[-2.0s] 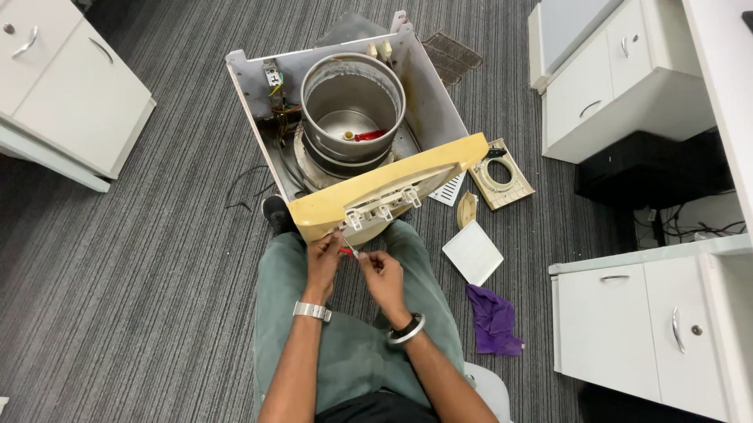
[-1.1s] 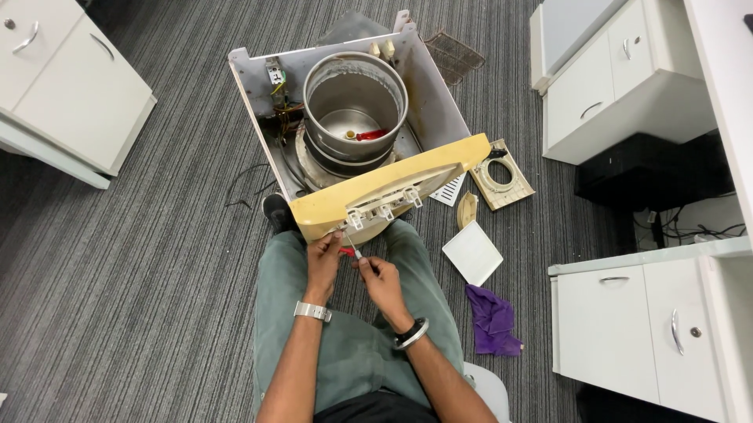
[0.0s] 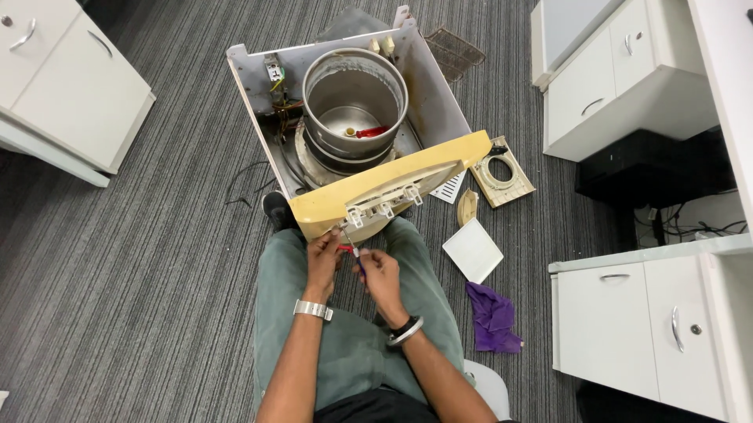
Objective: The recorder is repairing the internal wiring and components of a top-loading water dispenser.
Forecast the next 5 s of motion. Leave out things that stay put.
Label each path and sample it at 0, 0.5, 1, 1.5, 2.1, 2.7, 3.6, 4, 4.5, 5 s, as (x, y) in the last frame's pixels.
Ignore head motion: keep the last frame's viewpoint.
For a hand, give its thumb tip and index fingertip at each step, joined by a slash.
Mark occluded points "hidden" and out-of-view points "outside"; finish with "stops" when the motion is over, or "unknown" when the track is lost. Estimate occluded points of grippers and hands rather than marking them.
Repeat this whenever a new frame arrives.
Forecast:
blue-handled screwdriver: (359, 258) (364, 259) (364, 260) (377, 258) (382, 255) (379, 257) (383, 265) (386, 266) (381, 263) (380, 233)
left hand: (335, 231)/(346, 240) (339, 232)/(348, 235) (342, 230)/(345, 235) (340, 231)/(344, 236) (336, 232)/(347, 236) (335, 232)/(343, 241) (344, 243)/(355, 253) (344, 246)/(351, 258) (341, 239)/(353, 253) (330, 245)/(333, 242)
right hand: (361, 253)/(356, 259) (356, 259)/(366, 258) (359, 265)/(370, 262) (371, 262)/(383, 261) (378, 257)/(379, 253) (369, 243)/(364, 246) (358, 259)/(359, 255) (359, 261)/(367, 248) (365, 256)/(369, 247) (355, 226)/(353, 233)

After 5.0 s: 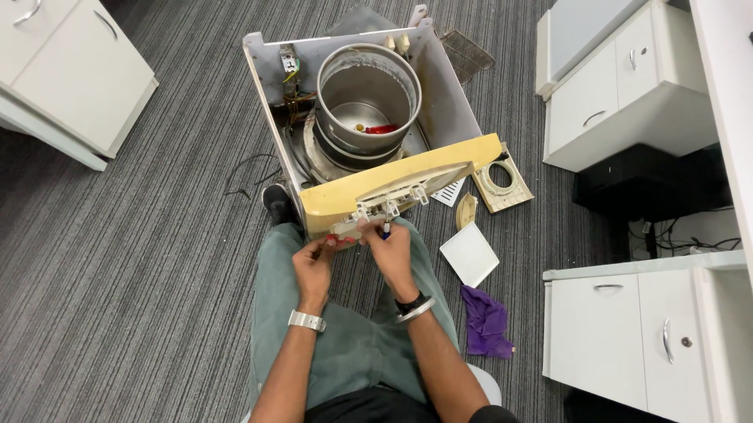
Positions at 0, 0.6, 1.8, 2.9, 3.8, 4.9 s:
small red plastic clip: (339, 241) (330, 236) (340, 228) (356, 223) (351, 232) (364, 219)
left hand: (333, 240)/(337, 237) (320, 239)/(320, 234) (333, 231)/(340, 229) (345, 225)/(352, 227) (341, 235)/(348, 237) (354, 233)/(355, 217)
right hand: (361, 222)/(359, 229) (372, 231)/(365, 238) (373, 230)/(367, 238) (373, 226)/(374, 226) (371, 224)/(375, 233) (368, 232)/(369, 238)

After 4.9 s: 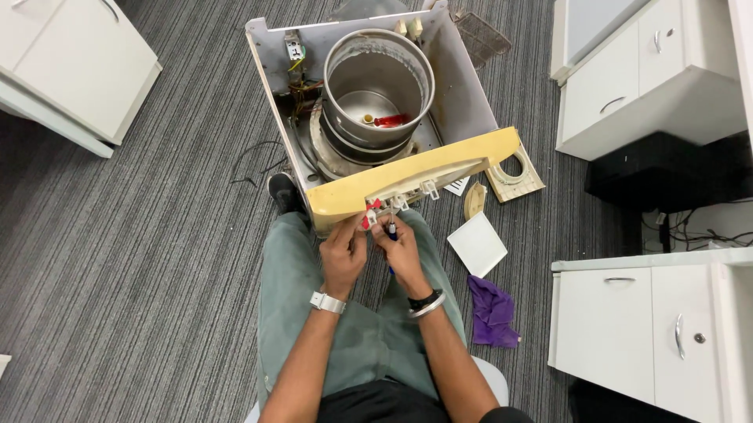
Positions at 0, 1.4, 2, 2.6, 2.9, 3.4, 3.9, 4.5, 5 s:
left hand: (359, 227)/(360, 210) (356, 233)/(362, 215) (358, 224)/(357, 219) (357, 236)/(360, 216) (350, 238)/(361, 211) (346, 222)/(344, 217) (350, 220)/(349, 214) stops
right hand: (373, 225)/(374, 232) (374, 225)/(374, 228) (372, 226)/(373, 231) (371, 226)/(372, 229) (372, 225)/(373, 230) (373, 225)/(372, 228) (376, 219)/(372, 225) (381, 219)/(384, 203) (380, 210)/(383, 202)

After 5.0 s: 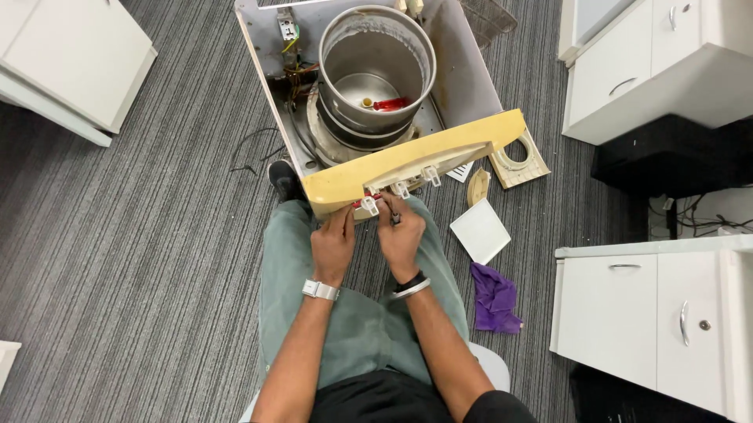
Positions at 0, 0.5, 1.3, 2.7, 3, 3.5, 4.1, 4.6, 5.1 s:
blue-handled screwdriver: (395, 217) (394, 218) (396, 214) (393, 218) (386, 228) (391, 224) (392, 208) stops
left hand: (351, 213)/(350, 206) (353, 211)/(350, 202) (353, 212)/(352, 204) (348, 210)/(352, 212) (347, 208)/(349, 211) (350, 210)/(354, 216) (359, 219)/(359, 224) (353, 204)/(354, 228) (346, 207)/(352, 219)
right hand: (380, 201)/(383, 193) (382, 201)/(385, 188) (379, 201)/(381, 195) (373, 211)/(373, 195) (376, 217)/(371, 203) (380, 214)/(374, 202) (367, 204)/(375, 198) (368, 205)/(366, 190) (377, 201)/(368, 189)

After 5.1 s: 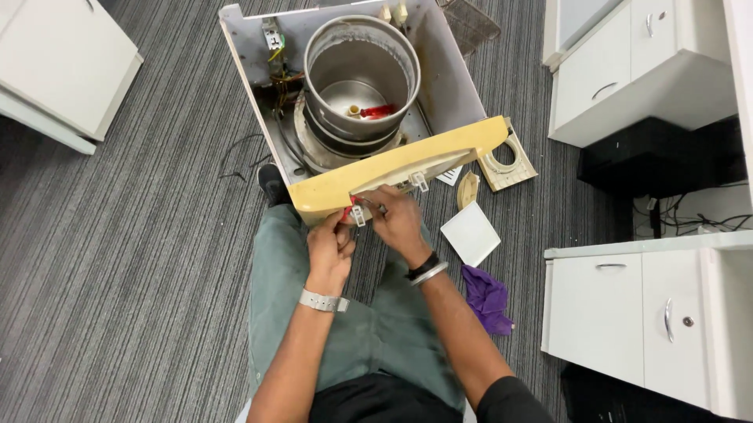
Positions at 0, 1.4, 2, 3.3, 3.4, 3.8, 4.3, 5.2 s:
blue-handled screwdriver: (380, 209) (380, 218) (367, 217) (404, 237) (399, 236) (402, 215) stops
small red plastic clip: (351, 208) (358, 202) hidden (359, 224) (364, 221) (366, 208) stops
white plastic dispenser tap: (358, 214) (367, 205) (357, 207) (368, 198) stops
left hand: (338, 210)/(344, 222) (346, 207)/(348, 218) (338, 214)/(344, 223) (344, 225)/(346, 226) (349, 223)/(347, 220) (352, 215)/(349, 215) (352, 211)/(348, 209) (352, 208)/(349, 208)
right hand: (368, 203)/(359, 192) (366, 212)/(369, 187) (373, 218)/(357, 189) (386, 220)/(388, 209) (373, 229)/(373, 216) (380, 206)/(380, 203) stops

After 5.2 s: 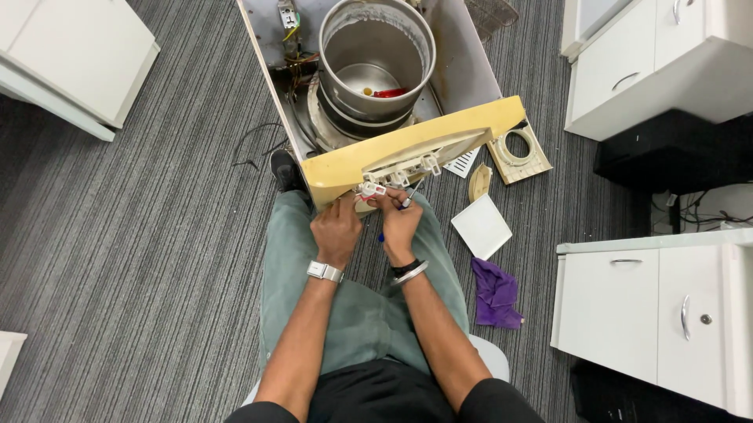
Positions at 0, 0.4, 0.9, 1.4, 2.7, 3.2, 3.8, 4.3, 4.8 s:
small red plastic clip: (369, 199) (371, 199) (368, 199) (370, 200) (370, 206) (379, 210) (374, 210) (378, 207) (372, 200)
left hand: (353, 198)/(350, 198) (349, 199)/(352, 192) (345, 205)/(342, 201) (354, 200)/(351, 198) (356, 196)/(361, 196) (356, 196)/(362, 206) (360, 192)/(364, 206) (343, 193)/(350, 204) (364, 203)/(363, 195)

